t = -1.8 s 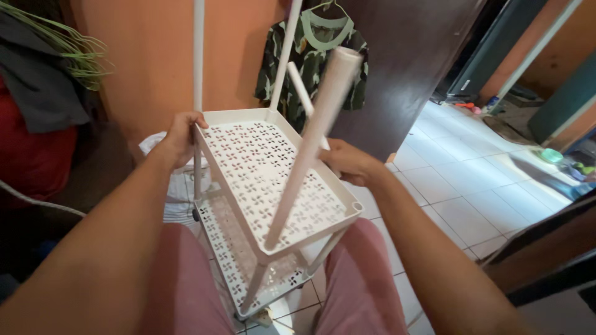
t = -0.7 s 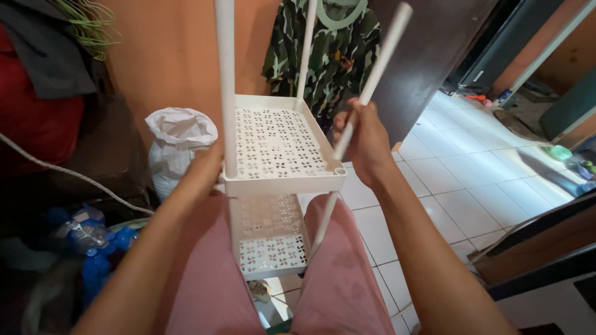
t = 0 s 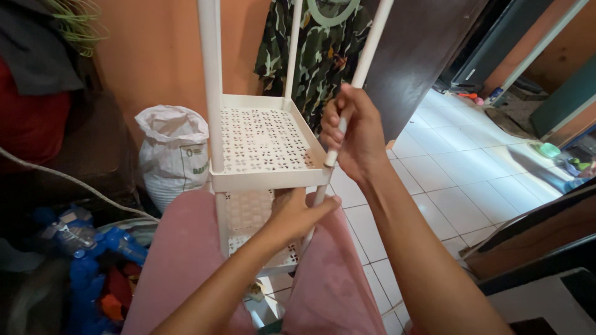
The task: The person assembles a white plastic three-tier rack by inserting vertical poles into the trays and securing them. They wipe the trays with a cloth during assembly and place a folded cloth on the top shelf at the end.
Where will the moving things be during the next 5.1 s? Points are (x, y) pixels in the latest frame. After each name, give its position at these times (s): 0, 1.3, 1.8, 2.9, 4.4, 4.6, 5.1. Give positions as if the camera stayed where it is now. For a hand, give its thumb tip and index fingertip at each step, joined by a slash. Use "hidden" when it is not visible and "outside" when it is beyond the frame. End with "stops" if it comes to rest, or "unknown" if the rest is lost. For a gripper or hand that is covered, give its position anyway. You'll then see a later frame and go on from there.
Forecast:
white plastic rack frame with two shelves: (263, 154) (266, 156) (265, 152) (264, 155) (263, 150) (266, 160) (269, 171)
white plastic pole: (359, 78) (355, 88) (349, 82) (360, 94) (391, 99) (407, 120) (404, 109)
left hand: (334, 196)/(316, 179) (313, 165)/(331, 185) (306, 167)/(327, 192) (313, 177)/(332, 196) (216, 158)/(225, 155) (222, 173)/(230, 168) (235, 186)/(239, 177)
right hand: (346, 83)/(342, 104) (330, 93)/(352, 125) (325, 104)/(326, 133) (327, 123)/(340, 145) (340, 129)/(319, 113) (332, 134)/(325, 119) (326, 138)/(318, 129)

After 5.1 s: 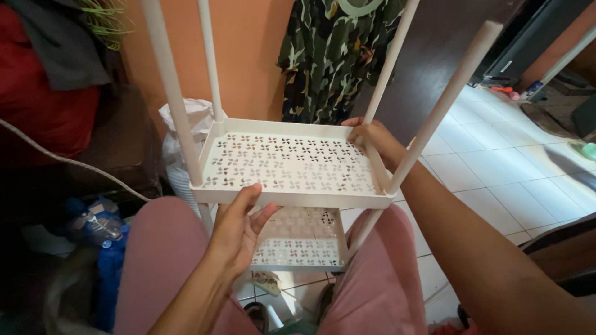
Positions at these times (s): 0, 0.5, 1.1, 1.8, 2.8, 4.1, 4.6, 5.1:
white plastic rack frame with two shelves: (291, 172) (288, 172) (288, 176) (282, 190) (274, 229) stops
white plastic pole: (441, 109) (428, 108) (433, 127) (414, 152) (401, 186) stops
left hand: (256, 187)/(260, 177) (239, 226)/(247, 224) (217, 154)/(229, 164) (229, 186)/(238, 191) (201, 158)/(204, 153) (2, 136)/(21, 137) (20, 140)/(39, 134) outside/(1, 67)
right hand: (351, 136)/(343, 127) (348, 152)/(351, 141) (351, 149)/(345, 137) (341, 161)/(337, 153) (404, 105)/(393, 106) outside outside (292, 86)/(309, 54)

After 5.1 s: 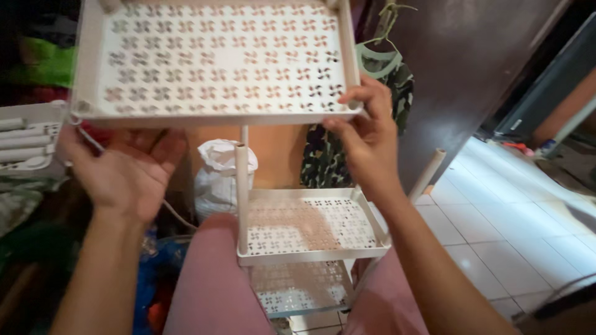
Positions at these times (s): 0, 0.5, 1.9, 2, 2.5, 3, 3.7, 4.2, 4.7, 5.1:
white plastic rack frame with two shelves: (309, 228) (309, 228) (309, 228) (309, 228) (291, 222) (296, 217) (290, 219) (292, 219) (297, 221) (296, 226)
white perforated plastic tray: (216, 58) (301, 99) (317, 108) (318, 108) (292, 128) (279, 111) (302, 123) (254, 114) (257, 60) (325, 102)
left hand: (62, 125)/(147, 110) (216, 137)/(215, 119) (225, 110)/(247, 129) (228, 110)/(249, 130) (240, 125)/(256, 130) (239, 139)/(253, 139) (243, 155)/(245, 148) (218, 131)/(245, 146) (231, 142)/(248, 148) (231, 145)/(248, 148)
right hand: (326, 121)/(339, 101) (400, 138)/(404, 128) (418, 113)/(415, 123) (412, 116)/(413, 122) (250, 136)/(251, 132) (281, 130)/(282, 104) (226, 144)/(229, 114) (248, 169)/(228, 99) (283, 100)/(255, 43) (260, 130)/(218, 86)

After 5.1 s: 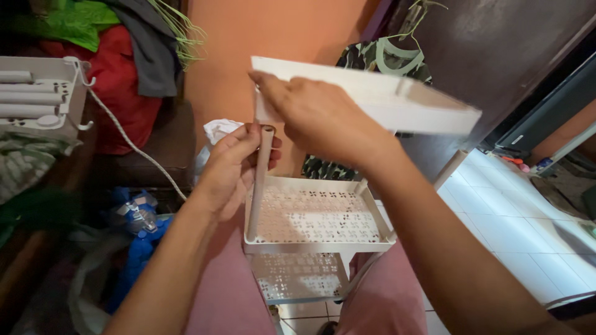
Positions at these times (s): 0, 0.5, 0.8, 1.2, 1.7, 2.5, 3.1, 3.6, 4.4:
white plastic rack frame with two shelves: (315, 219) (311, 220) (310, 219) (310, 222) (316, 219) (353, 218) (360, 217) (365, 219) (360, 222)
white plastic pole: (444, 174) (444, 174) (444, 174) (444, 174) (444, 174) (496, 190) (507, 193) (521, 194) (509, 194)
white perforated plastic tray: (363, 96) (353, 107) (352, 109) (354, 110) (341, 110) (343, 107) (360, 109) (347, 111) (343, 112)
left hand: (256, 129)/(272, 134) (242, 116)/(271, 132) (261, 101)/(279, 122) (268, 110)/(276, 129) (253, 109)/(244, 118) (455, 130)/(447, 129) (474, 136)/(463, 144) (468, 141)/(457, 137) (467, 138)/(459, 136)
right hand: (290, 117)/(256, 65) (287, 141)/(261, 88) (283, 148)/(276, 102) (285, 156)/(281, 124) (501, 129)/(494, 122) (464, 157)/(443, 145) (467, 153)/(444, 157) (495, 120)/(448, 156) (483, 145)/(448, 157)

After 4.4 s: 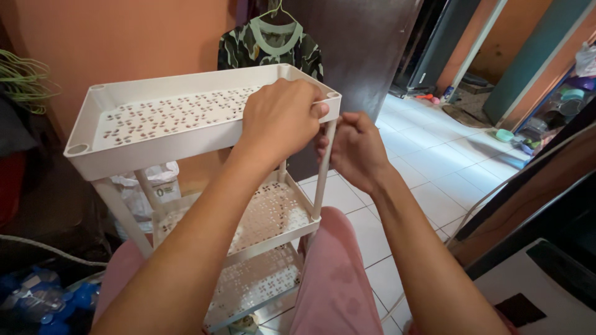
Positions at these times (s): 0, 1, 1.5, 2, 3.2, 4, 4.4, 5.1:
white plastic rack frame with two shelves: (265, 219) (223, 218) (217, 224) (219, 231) (263, 222) (244, 222) (227, 213) (214, 222)
white plastic pole: (323, 169) (291, 170) (269, 188) (275, 200) (257, 184) (210, 183) (176, 184) (161, 190)
white perforated plastic tray: (196, 116) (207, 107) (207, 115) (212, 120) (269, 105) (243, 94) (227, 93) (217, 88)
left hand: (325, 109)/(321, 108) (51, 134)/(122, 156) (75, 139)/(112, 148) (92, 146)/(122, 150) (281, 149)/(280, 138) (253, 140)/(261, 157) (191, 138)/(208, 159) (155, 128)/(204, 162)
right hand: (346, 111)/(322, 131) (335, 87)/(324, 127) (332, 101)/(322, 128) (341, 105)/(328, 130) (314, 98)/(299, 117) (335, 91)/(324, 129) (312, 90)/(293, 125) (183, 82)/(167, 119)

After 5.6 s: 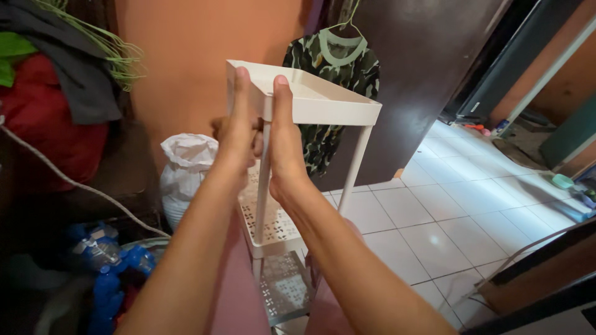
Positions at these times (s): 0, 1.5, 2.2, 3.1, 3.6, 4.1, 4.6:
white plastic rack frame with two shelves: (272, 216) (269, 214) (302, 190) (275, 201) (278, 204) (279, 206) (304, 203)
white plastic pole: (263, 181) (272, 201) (387, 174) hidden hidden hidden hidden
white perforated plastic tray: (303, 91) (305, 101) (321, 92) (318, 84) (277, 95) (286, 95) (297, 95)
left hand: (242, 80)/(268, 120) (234, 113)/(240, 117) (243, 142)/(247, 146) (315, 156)/(321, 151) (335, 172)/(330, 158) (313, 140)/(304, 142) (298, 119)/(283, 90)
right hand: (283, 85)/(250, 101) (300, 112)/(270, 124) (423, 98)/(391, 117) (366, 69)/(328, 86) (349, 72)/(319, 103) (348, 80)/(331, 112) (361, 89)/(349, 95)

